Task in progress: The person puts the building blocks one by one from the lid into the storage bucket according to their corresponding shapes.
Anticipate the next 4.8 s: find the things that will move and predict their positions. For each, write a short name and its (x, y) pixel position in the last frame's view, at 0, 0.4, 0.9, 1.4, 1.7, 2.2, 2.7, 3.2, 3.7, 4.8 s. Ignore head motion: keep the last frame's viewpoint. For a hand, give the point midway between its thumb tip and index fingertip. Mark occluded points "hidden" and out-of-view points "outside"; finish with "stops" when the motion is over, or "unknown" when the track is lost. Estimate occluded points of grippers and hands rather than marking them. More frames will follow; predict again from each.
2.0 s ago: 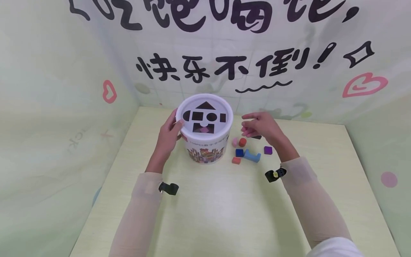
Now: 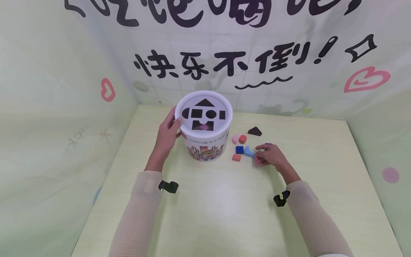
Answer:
light blue arch block: (250, 152) (251, 153) (251, 155) (251, 154) (250, 154) (251, 152) (253, 146) (255, 132) (255, 124) (233, 115)
right hand: (249, 151) (252, 155) (248, 160) (244, 159) (244, 162) (246, 156) (248, 148) (252, 135) (253, 127) (231, 118)

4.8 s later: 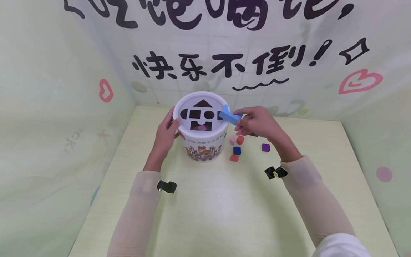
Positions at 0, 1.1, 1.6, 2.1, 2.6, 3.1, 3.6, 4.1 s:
light blue arch block: (231, 116) (204, 121) (200, 123) (199, 125) hidden hidden hidden hidden
right hand: (229, 119) (204, 123) (200, 123) (199, 126) (201, 125) (208, 123) (219, 123) (227, 129)

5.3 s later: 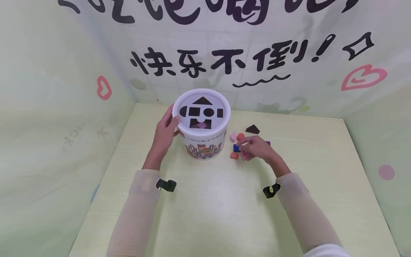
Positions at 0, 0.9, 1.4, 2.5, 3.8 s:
orange rectangular block: (234, 156) (234, 155) (235, 155) (239, 144) (237, 124)
right hand: (233, 147) (229, 155) (229, 156) (232, 144) (230, 124)

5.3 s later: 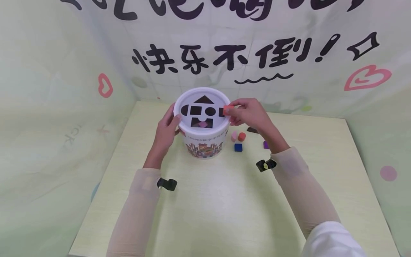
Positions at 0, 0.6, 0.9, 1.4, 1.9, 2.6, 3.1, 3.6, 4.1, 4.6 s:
right hand: (219, 111) (219, 111) (217, 109) (216, 109) (218, 107) (213, 105) (213, 106) (215, 106) (217, 106) (227, 107)

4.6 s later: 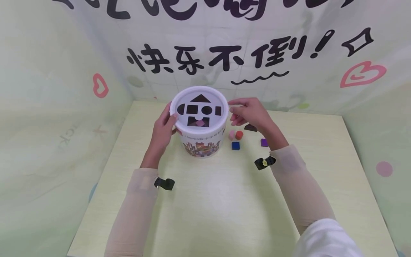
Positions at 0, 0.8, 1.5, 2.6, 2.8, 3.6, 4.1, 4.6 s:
orange cylinder block: (239, 135) (239, 135) (239, 135) (238, 134) (238, 134) (241, 133) (240, 124) (238, 114)
right hand: (223, 107) (234, 117) (235, 127) (232, 133) (232, 133) (234, 132) (234, 122) (232, 112)

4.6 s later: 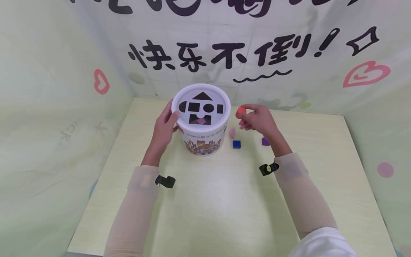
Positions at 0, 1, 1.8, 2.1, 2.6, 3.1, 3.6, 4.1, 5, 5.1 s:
orange cylinder block: (241, 113) (234, 102) (220, 101) (213, 101) (209, 102) (206, 106) hidden hidden hidden hidden
right hand: (234, 111) (226, 101) (211, 102) (206, 102) (202, 103) (202, 101) (204, 102) (217, 99) (230, 110) (229, 112)

